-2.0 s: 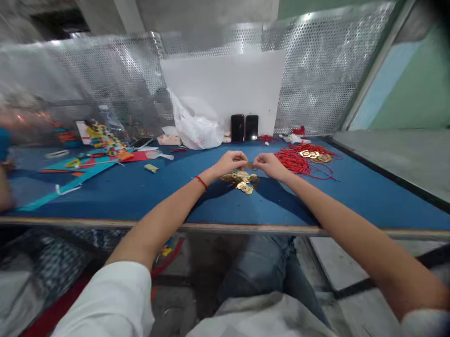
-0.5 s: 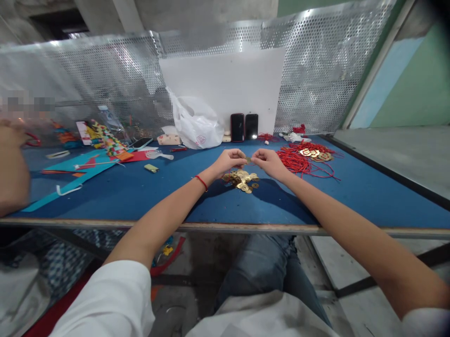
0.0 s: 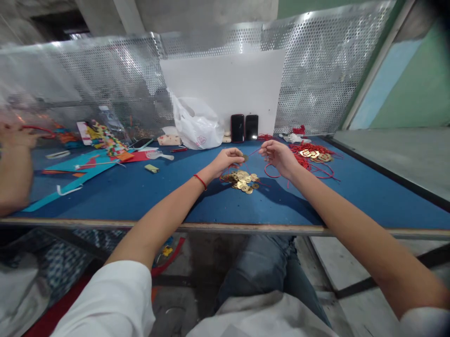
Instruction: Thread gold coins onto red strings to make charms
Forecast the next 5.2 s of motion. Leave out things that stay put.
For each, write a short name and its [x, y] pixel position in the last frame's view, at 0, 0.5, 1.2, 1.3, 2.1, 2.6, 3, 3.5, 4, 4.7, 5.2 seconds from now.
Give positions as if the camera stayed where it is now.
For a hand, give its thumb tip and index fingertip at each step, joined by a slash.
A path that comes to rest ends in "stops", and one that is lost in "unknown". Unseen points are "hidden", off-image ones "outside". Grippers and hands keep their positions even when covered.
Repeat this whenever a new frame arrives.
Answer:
right hand: [267, 149]/[263, 147] [267, 140]/[263, 139] [253, 158]/[252, 160] stops

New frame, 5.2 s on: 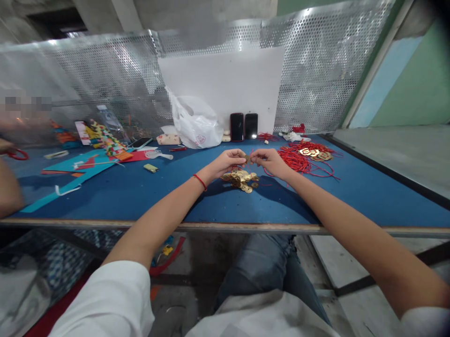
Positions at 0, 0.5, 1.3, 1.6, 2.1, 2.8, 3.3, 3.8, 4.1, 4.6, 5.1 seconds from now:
right hand: [250, 159]/[249, 161] [250, 161]/[249, 163] [249, 164]/[250, 168] [250, 164]/[251, 164] [275, 146]/[272, 151] [251, 166]/[250, 162] [247, 172]/[244, 170] [257, 146]/[258, 149] [252, 153]/[255, 159] [248, 166]/[253, 172] [249, 162]/[254, 169]

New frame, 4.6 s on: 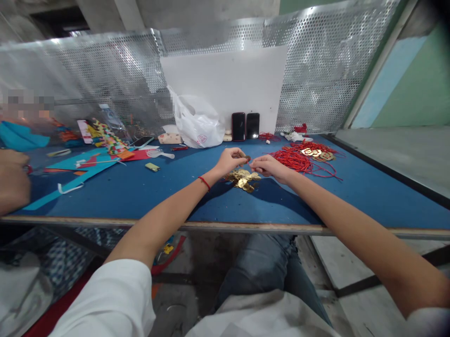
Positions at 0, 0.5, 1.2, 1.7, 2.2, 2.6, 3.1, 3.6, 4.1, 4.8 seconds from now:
left hand: [249, 160]/[246, 160] [251, 162]/[248, 161] [253, 163]/[249, 163] [253, 164]/[249, 163] [252, 162]/[248, 160] [252, 162]/[248, 161] [252, 150]/[255, 159] [254, 154]/[253, 161] [253, 154]/[252, 160] [249, 164]/[248, 165]
right hand: [250, 166]/[255, 171] [251, 161]/[255, 168] [252, 161]/[251, 153] [251, 161]/[253, 163] [267, 151]/[270, 150] [250, 157]/[252, 166] [251, 153]/[258, 164] [249, 155]/[250, 162] [251, 155]/[254, 160] [254, 167]/[256, 171]

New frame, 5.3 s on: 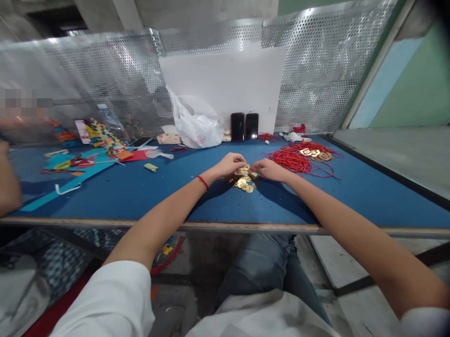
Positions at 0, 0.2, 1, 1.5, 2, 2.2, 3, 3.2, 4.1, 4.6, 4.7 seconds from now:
red string with threaded gold coins: [245, 168] [244, 168] [244, 170] [246, 168] [247, 166] [247, 166] [241, 161] [239, 161] [243, 157] stops
left hand: [247, 165]/[246, 167] [246, 165]/[246, 168] [247, 167]/[247, 168] [248, 165]/[247, 166] [248, 163]/[247, 164] [249, 164]/[248, 165] [246, 159]/[243, 158] [244, 158]/[241, 156] [247, 154]/[243, 154] stops
right hand: [257, 172]/[251, 175] [256, 171]/[253, 176] [253, 176]/[253, 177] [252, 161]/[255, 165] [251, 165]/[257, 171] [251, 165]/[256, 170] [256, 159]/[257, 155] [261, 150]/[258, 146] [254, 157]/[253, 157] stops

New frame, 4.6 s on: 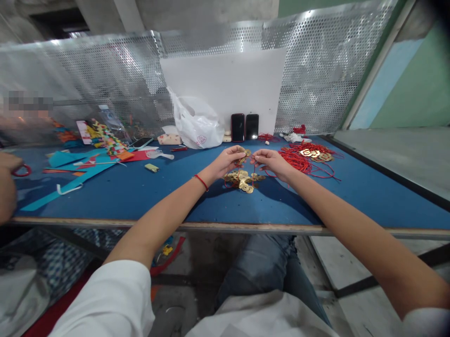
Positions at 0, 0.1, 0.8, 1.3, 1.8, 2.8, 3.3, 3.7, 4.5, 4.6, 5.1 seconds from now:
left hand: [247, 155]/[243, 155] [247, 155]/[244, 154] [250, 160]/[247, 160] [248, 159]/[245, 159] [248, 156]/[244, 156] [251, 164]/[247, 163] [253, 165]/[249, 165] [247, 158]/[244, 157] stops
right hand: [253, 158]/[253, 158] [254, 157]/[254, 157] [250, 158]/[251, 163] [256, 158]/[255, 158] [246, 185]/[247, 181] [249, 163]/[251, 162] [250, 163]/[252, 163] [259, 150]/[261, 148] [258, 151]/[257, 149] [260, 150]/[257, 148] [255, 152]/[254, 154]

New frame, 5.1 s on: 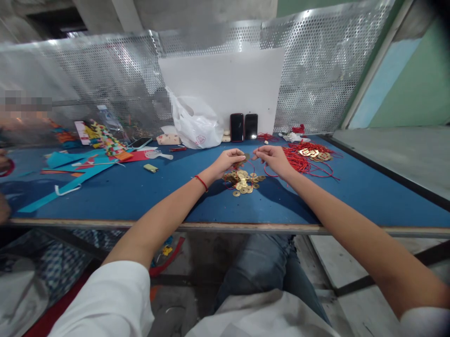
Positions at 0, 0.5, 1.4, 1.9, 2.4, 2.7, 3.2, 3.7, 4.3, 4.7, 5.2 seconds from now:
right hand: [254, 152]/[253, 154] [253, 162]/[252, 168] [253, 163]/[253, 168] [255, 162]/[253, 168] [254, 164]/[252, 168] [255, 163]/[254, 169] [256, 149]/[254, 152] [255, 153]/[250, 154] [253, 161]/[249, 163] [252, 161]/[249, 164] [250, 162]/[251, 168]

